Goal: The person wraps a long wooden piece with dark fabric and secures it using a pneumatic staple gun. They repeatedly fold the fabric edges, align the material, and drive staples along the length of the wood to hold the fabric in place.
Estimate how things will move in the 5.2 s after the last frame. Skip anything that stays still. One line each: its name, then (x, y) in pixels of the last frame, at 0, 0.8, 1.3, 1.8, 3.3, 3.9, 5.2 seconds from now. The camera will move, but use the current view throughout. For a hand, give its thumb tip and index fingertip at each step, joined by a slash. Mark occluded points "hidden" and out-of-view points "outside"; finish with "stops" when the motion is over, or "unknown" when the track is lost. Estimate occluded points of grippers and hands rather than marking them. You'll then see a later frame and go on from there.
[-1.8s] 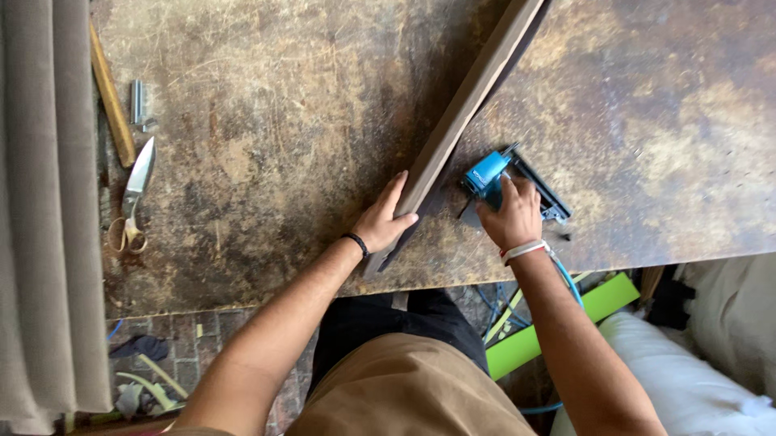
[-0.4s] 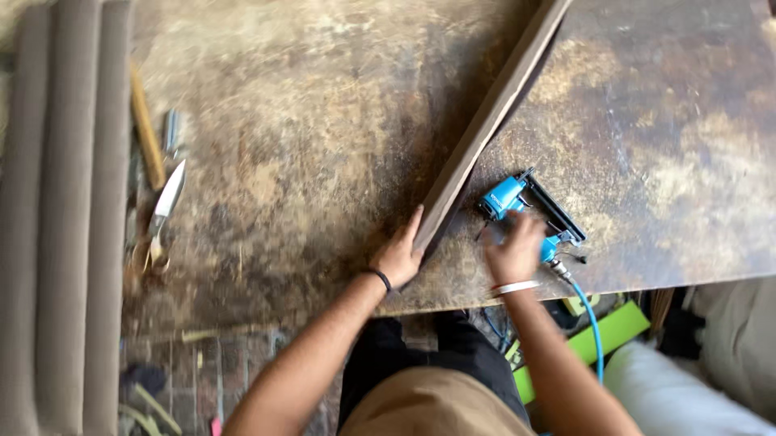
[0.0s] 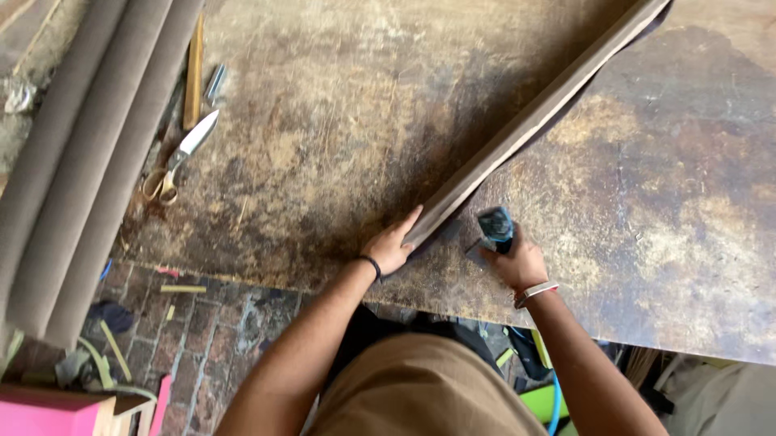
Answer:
long wooden slat wrapped in dark brown fabric: (533, 121) (499, 153) (486, 160) (500, 141) (364, 152) (396, 41) (387, 195)
blue pneumatic staple gun: (497, 233) (445, 256) (428, 269) (539, 242) hidden hidden (543, 259)
left hand: (412, 245)/(418, 205) (392, 268)/(396, 220) (387, 268)/(391, 226) (371, 266)/(385, 228) (363, 239)/(370, 225) (333, 227)/(347, 205) (359, 249)/(346, 218)
right hand: (482, 253)/(508, 227) (441, 268)/(458, 252) (426, 280)/(447, 280) (516, 255)/(537, 230) (356, 138)/(370, 121) outside (416, 216)/(413, 215)

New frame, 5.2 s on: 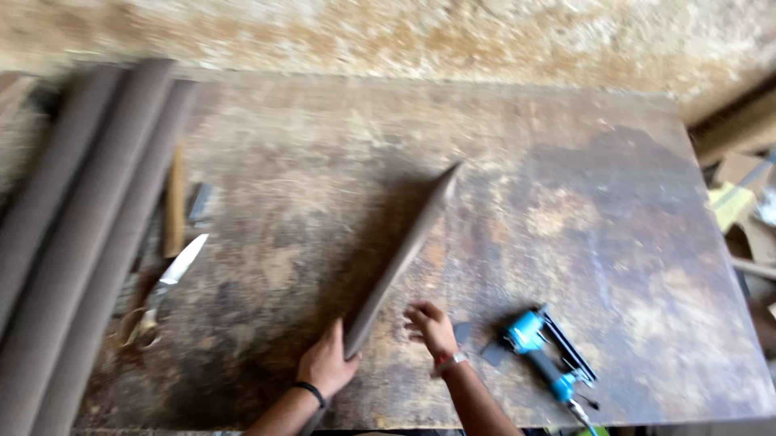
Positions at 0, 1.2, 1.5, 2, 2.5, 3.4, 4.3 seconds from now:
long wooden slat wrapped in dark brown fabric: (382, 291) (380, 297) (378, 292) (365, 293) (360, 297) (354, 299) (375, 302)
blue pneumatic staple gun: (546, 351) (546, 351) (546, 351) (546, 357) (491, 271) (453, 231) (487, 265)
left hand: (361, 354)/(342, 320) (459, 209)/(455, 177) (440, 224)/(436, 190) (421, 227)/(424, 184) (416, 225)/(419, 184) (409, 230)/(416, 184) (407, 248)/(407, 226)
right hand: (414, 309)/(408, 306) (457, 205)/(447, 206) (454, 193)/(443, 197) (489, 361)/(534, 346) (480, 280)/(486, 265) (443, 235)/(448, 239) (435, 242)/(422, 247)

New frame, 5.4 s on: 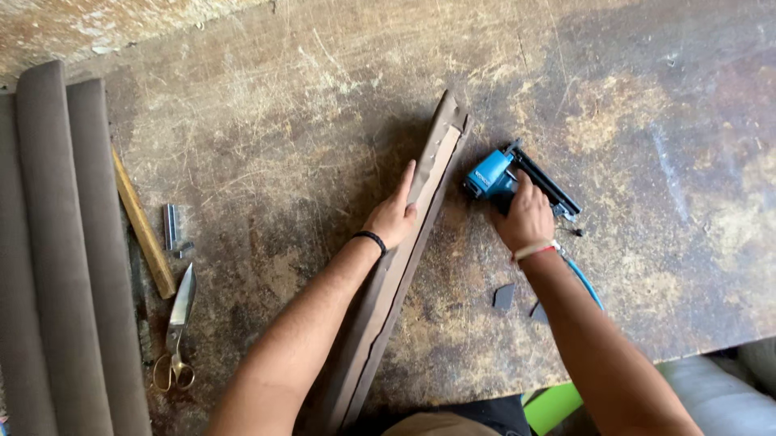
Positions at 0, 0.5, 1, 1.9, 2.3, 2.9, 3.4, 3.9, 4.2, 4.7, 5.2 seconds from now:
long wooden slat wrapped in dark brown fabric: (386, 285) (404, 303) (423, 297) (448, 299) (443, 289) (432, 293) (426, 295) stops
blue pneumatic staple gun: (518, 185) (499, 199) (486, 220) (559, 236) (559, 236) (559, 236) (543, 211) (520, 227) (516, 228) (533, 256) (569, 291)
left hand: (415, 207)/(409, 160) (432, 223)/(433, 206) (440, 223)/(438, 211) (460, 271)/(445, 229) (466, 261)/(453, 218) (454, 254)/(450, 202) (452, 242)/(449, 189) (450, 245)/(447, 190) (450, 246)/(449, 189) (437, 237)/(429, 191) (515, 300)/(517, 241)
right hand: (490, 206)/(519, 170) (496, 214)/(516, 213) (487, 235)/(509, 233) (505, 221)/(486, 218) (496, 218)/(480, 225) (483, 211)/(477, 218) (532, 239)/(542, 214) (509, 239)/(518, 229) (508, 240)/(518, 233) (516, 254)/(521, 248) (564, 276)/(537, 266)

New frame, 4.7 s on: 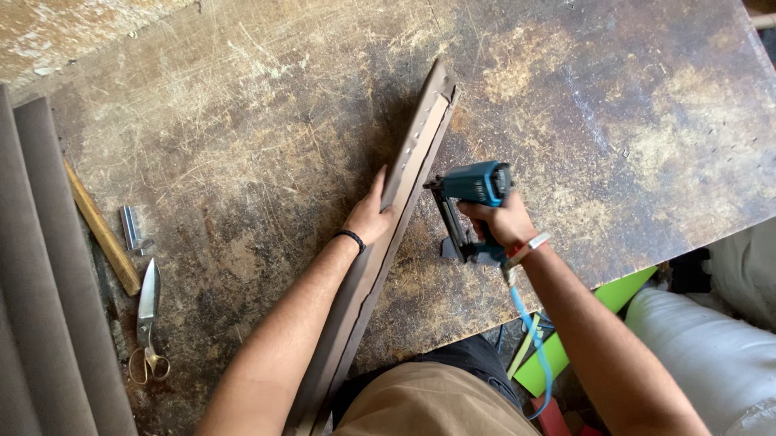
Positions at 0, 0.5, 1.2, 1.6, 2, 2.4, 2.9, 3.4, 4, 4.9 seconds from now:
long wooden slat wrapped in dark brown fabric: (376, 260) (369, 249) (369, 249) (369, 249) (369, 249) (361, 247) (383, 220) (401, 207) (402, 200) (385, 216)
blue pneumatic staple gun: (470, 203) (506, 229) (546, 247) (500, 246) (484, 240) (474, 179) (518, 204) (518, 204) (518, 204) (459, 154)
left hand: (394, 209)/(380, 166) (468, 252)/(460, 196) (482, 266)/(487, 246) (479, 254)/(485, 262) (448, 238)/(459, 271) (367, 247)/(342, 224) (385, 247)/(363, 226) (410, 208)/(393, 173) (420, 186)/(402, 143) (404, 187)/(391, 135)
right hand: (462, 209)/(467, 204) (508, 221)/(486, 218) (558, 237)/(538, 242) (514, 234)/(500, 261) (495, 225)/(468, 230) (473, 200)/(481, 176) (444, 189)/(445, 183) (445, 138)/(430, 145) (433, 137)/(421, 145) (453, 169)/(462, 164)

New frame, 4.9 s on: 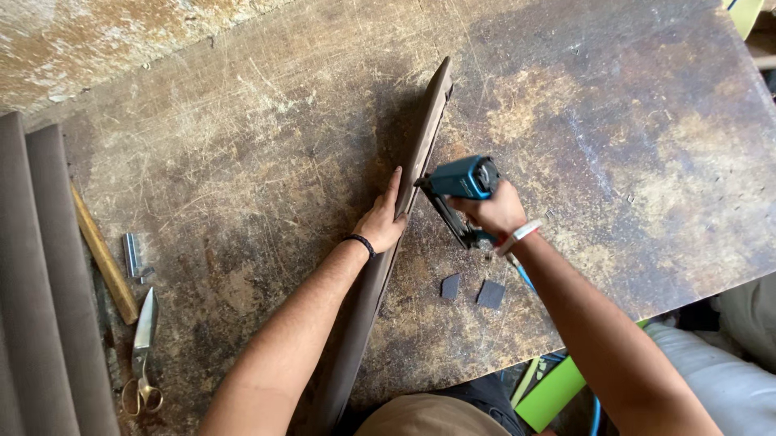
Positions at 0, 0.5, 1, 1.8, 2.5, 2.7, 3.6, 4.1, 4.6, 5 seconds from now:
long wooden slat wrapped in dark brown fabric: (386, 248) (387, 241) (384, 243) (413, 215) (413, 211) (405, 214) (394, 221) (395, 232) (405, 207) (419, 206)
blue pneumatic staple gun: (461, 194) (440, 215) (483, 208) (505, 218) (505, 218) (496, 211) (451, 200) (438, 224) (511, 218) (511, 218)
left hand: (406, 218)/(394, 167) (399, 229)/(393, 167) (396, 229)/(388, 167) (403, 255)/(393, 217) (418, 237)/(406, 189) (410, 229)/(401, 178) (403, 227)/(396, 175) (397, 235)/(393, 174) (425, 187)/(404, 144) (393, 265)/(386, 233)
right hand: (455, 205)/(464, 199) (438, 229)/(459, 227) (466, 228)/(477, 198) (442, 204)/(428, 213) (434, 207)/(432, 214) (471, 237)/(498, 200) (450, 211)/(458, 207) (439, 237)/(462, 238) (441, 216)/(434, 221) (446, 197)/(430, 198)

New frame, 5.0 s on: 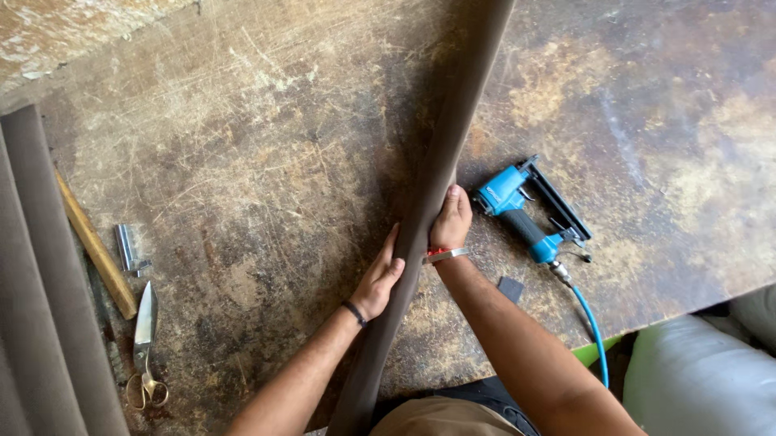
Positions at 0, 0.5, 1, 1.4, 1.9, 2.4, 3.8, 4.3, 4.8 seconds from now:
long wooden slat wrapped in dark brown fabric: (430, 194) (433, 179) (422, 178) (420, 180) (418, 185) (421, 180) (427, 173) (414, 174) (452, 177)
blue pneumatic staple gun: (531, 210) (531, 210) (523, 201) (494, 195) (467, 198) (482, 194) (522, 209) (518, 197) (507, 187)
left hand: (402, 257)/(394, 220) (456, 176)/(437, 128) (418, 213)/(409, 157) (414, 208)/(407, 154) (413, 210)/(408, 152) (413, 217)/(406, 155) (444, 175)/(433, 128) (396, 206)/(385, 157) (423, 215)/(411, 183)
right hand: (458, 183)/(441, 184) (443, 182)/(432, 179) (489, 218)/(516, 190) (483, 202)/(495, 185) (462, 211)/(466, 208) (479, 219)/(493, 195) (431, 192)/(427, 185) (469, 213)/(487, 203) (496, 216)/(510, 201)

